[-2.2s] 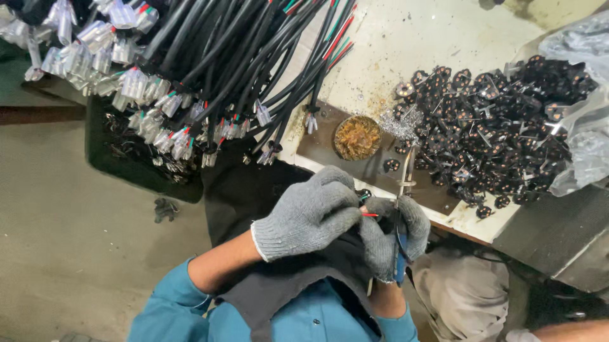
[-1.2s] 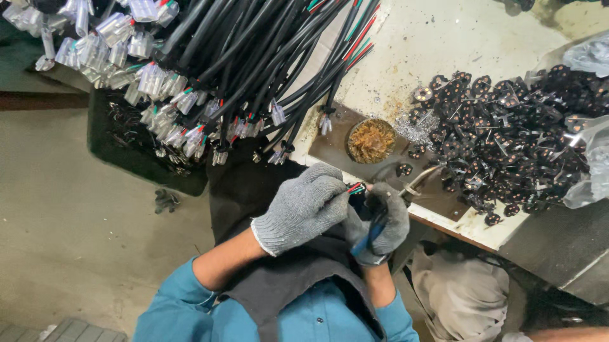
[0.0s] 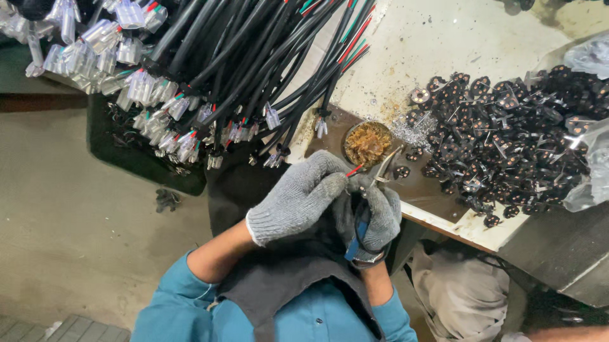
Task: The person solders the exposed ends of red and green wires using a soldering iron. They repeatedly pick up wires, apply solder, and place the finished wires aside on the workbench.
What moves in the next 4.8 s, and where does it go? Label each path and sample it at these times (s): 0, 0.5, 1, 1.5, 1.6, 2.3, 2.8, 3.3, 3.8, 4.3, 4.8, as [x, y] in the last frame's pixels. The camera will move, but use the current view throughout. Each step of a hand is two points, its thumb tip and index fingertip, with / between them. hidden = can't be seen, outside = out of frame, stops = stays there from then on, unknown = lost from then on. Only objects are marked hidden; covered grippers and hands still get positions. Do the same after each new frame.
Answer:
blue-handled soldering iron: [367, 199] [368, 212] [334, 193] [344, 233] [347, 237] [340, 239] [338, 239] [362, 229] [347, 233] [350, 227] [355, 226]
black cable with red and green wires: [350, 175] [345, 182] [297, 162] [283, 175] [287, 171] [295, 172] [299, 172] [302, 170] [300, 170] stops
left hand: [347, 181]/[351, 178] [343, 190]/[331, 178] [298, 184]/[278, 169] [286, 193]/[265, 182] [291, 189]/[274, 179] [300, 193]/[278, 183] [304, 191]/[284, 179] [307, 191]/[289, 179] [306, 190]/[287, 178] [304, 185]/[284, 175] [305, 183]/[285, 173]
right hand: [345, 190]/[362, 182] [347, 193]/[357, 190] [315, 174]/[322, 171] [321, 219]/[340, 206] [334, 227]/[348, 208] [323, 227]/[328, 214] [329, 224]/[332, 209] [351, 227]/[357, 205] [330, 226]/[335, 212] [334, 214]/[340, 199] [346, 216]/[349, 200]

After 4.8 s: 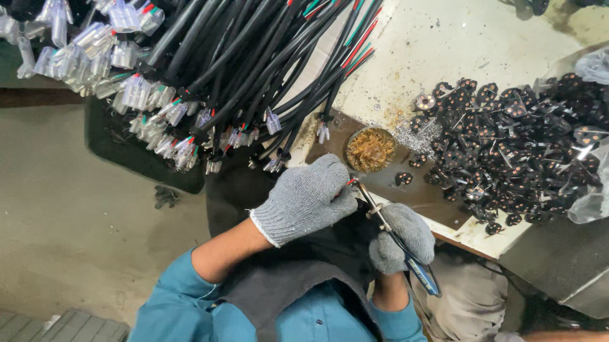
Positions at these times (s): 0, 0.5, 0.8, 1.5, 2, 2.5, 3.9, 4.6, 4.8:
blue-handled soldering iron: [395, 237] [419, 224] [475, 251] [409, 204] [447, 213] [456, 216] [425, 228] [459, 237] [467, 230]
round black contact disc: [403, 179] [403, 179] [403, 179] [402, 178] [391, 181] stops
left hand: [354, 199]/[337, 189] [354, 192]/[339, 185] [354, 191]/[340, 183] [354, 188]/[345, 145] [354, 189]/[344, 130] [359, 186]/[347, 133] [353, 180]/[343, 139] stops
right hand: [387, 228]/[388, 213] [414, 213]/[414, 199] [461, 243]/[489, 230] [403, 185]/[413, 179] [427, 188]/[455, 183] [446, 184]/[477, 185] [417, 206]/[428, 204] [456, 211]/[469, 210] [467, 207]/[477, 206]

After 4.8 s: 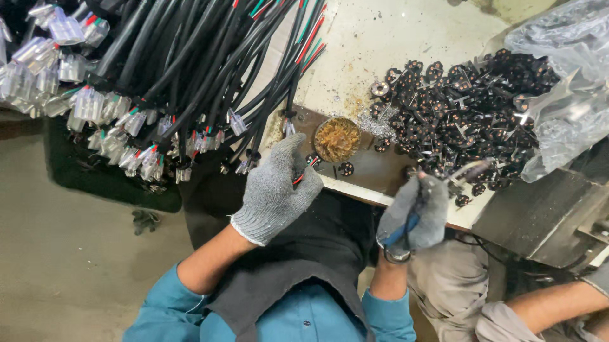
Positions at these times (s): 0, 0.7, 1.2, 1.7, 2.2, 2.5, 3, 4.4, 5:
blue-handled soldering iron: [423, 204] [382, 189] [362, 194] [383, 184] [387, 184] [392, 183] [388, 184] [394, 188] [389, 195]
left hand: [313, 174]/[300, 137] [311, 173]/[299, 139] [309, 169]/[294, 135] [312, 167]/[302, 136] [313, 176]/[305, 144] [313, 178]/[305, 147] [313, 179]/[303, 147] outside [275, 67]/[262, 61]
right hand: [420, 183]/[429, 180] [372, 170]/[381, 163] [359, 179]/[366, 166] [373, 174]/[390, 153] [371, 176]/[394, 159] [368, 171]/[401, 156] [375, 174]/[395, 159] [383, 177]/[394, 167] [387, 191]/[397, 172]

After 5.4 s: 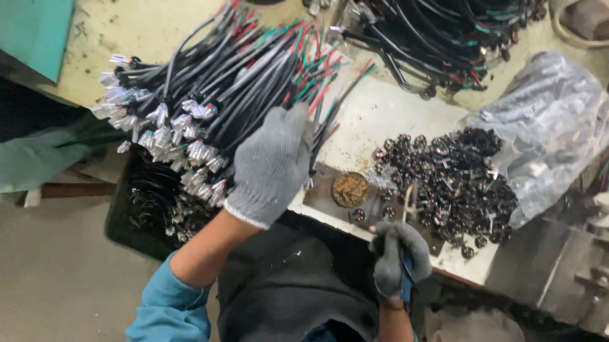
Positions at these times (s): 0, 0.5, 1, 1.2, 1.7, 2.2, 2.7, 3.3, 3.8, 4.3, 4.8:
blue-handled soldering iron: [404, 245] [468, 263] [420, 261] [391, 259] [389, 255] [391, 256] [392, 246] [387, 245] [400, 274] [390, 276] [377, 286]
black cable with red and green wires: [312, 106] [338, 257] [352, 246] [353, 249] [350, 246] [351, 257] [347, 253] [332, 218] [338, 228] [341, 230] [337, 237]
round black contact disc: [358, 215] [358, 215] [358, 215] [358, 215] [358, 215] [358, 215] [358, 215] [357, 217] [344, 218] stops
left hand: [307, 137]/[304, 125] [327, 256]/[329, 253] [343, 248]/[344, 247] [342, 251]/[344, 253] [337, 247]/[342, 253] [345, 258]/[341, 256] [341, 251]/[340, 250] [338, 221]/[331, 219] [338, 237]/[331, 230] [343, 239]/[335, 231] [342, 247]/[334, 238]
right hand: [389, 236]/[398, 227] [365, 259]/[386, 242] [382, 253]/[413, 238] [357, 263]/[385, 243] [354, 257]/[385, 238] [357, 256]/[390, 236] [362, 246]/[393, 225] [365, 233]/[384, 224] [393, 258]/[393, 250] [382, 273]/[382, 260] [370, 273]/[372, 264]

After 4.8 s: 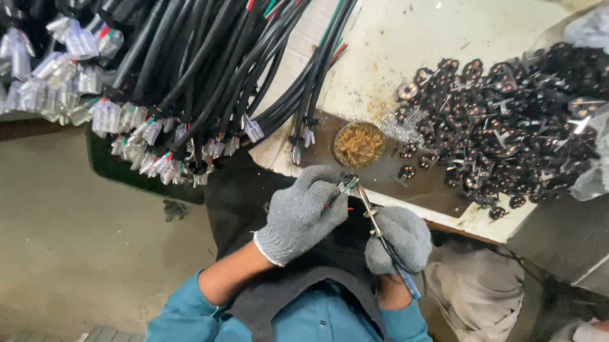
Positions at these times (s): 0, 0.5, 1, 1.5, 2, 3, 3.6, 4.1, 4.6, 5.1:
blue-handled soldering iron: [384, 242] [369, 239] [413, 232] [407, 236] [385, 239] [405, 230] [460, 242] [442, 215] [426, 195] [423, 197]
black cable with red and green wires: [341, 191] [343, 189] [344, 191] [342, 196] [341, 192] [343, 190] [342, 187] [342, 187] [336, 188] [325, 182]
round black contact disc: [349, 180] [349, 180] [349, 180] [349, 180] [349, 180] [349, 180] [348, 182] [350, 182] [343, 182] [331, 174]
round black contact disc: [407, 172] [407, 172] [407, 172] [407, 172] [407, 172] [407, 172] [407, 172] [407, 172] [402, 175] [396, 175]
left hand: [346, 202]/[336, 193] [353, 205]/[338, 194] [354, 203]/[338, 194] [356, 206]/[340, 198] [354, 204]/[336, 199] [352, 202]/[336, 194] [352, 198]/[335, 192] [351, 196]/[335, 192] [347, 193]/[330, 191] [337, 189]/[320, 187]
right hand: [377, 228]/[381, 217] [358, 228]/[367, 220] [396, 230]/[394, 214] [391, 228]/[396, 211] [382, 225]/[381, 214] [387, 219]/[385, 206] [455, 258]/[452, 225] [437, 195]/[450, 185] [405, 177]/[432, 170] [396, 186]/[429, 178]

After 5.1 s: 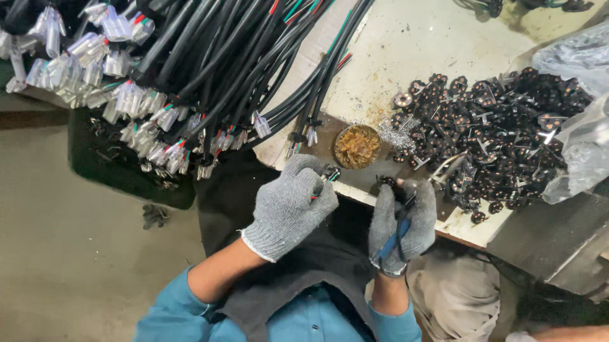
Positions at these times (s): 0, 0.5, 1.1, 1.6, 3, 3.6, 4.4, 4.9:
blue-handled soldering iron: [411, 202] [440, 223] [420, 224] [416, 211] [365, 205] [366, 205] [355, 207] [356, 202]
black cable with red and green wires: [322, 184] [335, 192] [349, 209] [343, 202] [334, 175] [336, 177] [335, 179] [341, 177]
round black contact disc: [332, 173] [346, 182] [356, 189] [343, 192] [347, 187] [344, 184] [340, 185] [346, 181]
left hand: [332, 191]/[317, 188] [348, 201]/[332, 190] [346, 226]/[342, 213] [340, 211]/[338, 204] [334, 178]/[331, 171] [331, 183]/[329, 183] [330, 188]/[328, 182] [335, 187]/[334, 180]
right hand: [386, 193]/[417, 184] [401, 199]/[416, 198] [379, 218]/[409, 209] [381, 203]/[420, 188] [335, 192]/[356, 190] [346, 187]/[356, 185] [338, 190]/[348, 189] [346, 187]/[353, 186]

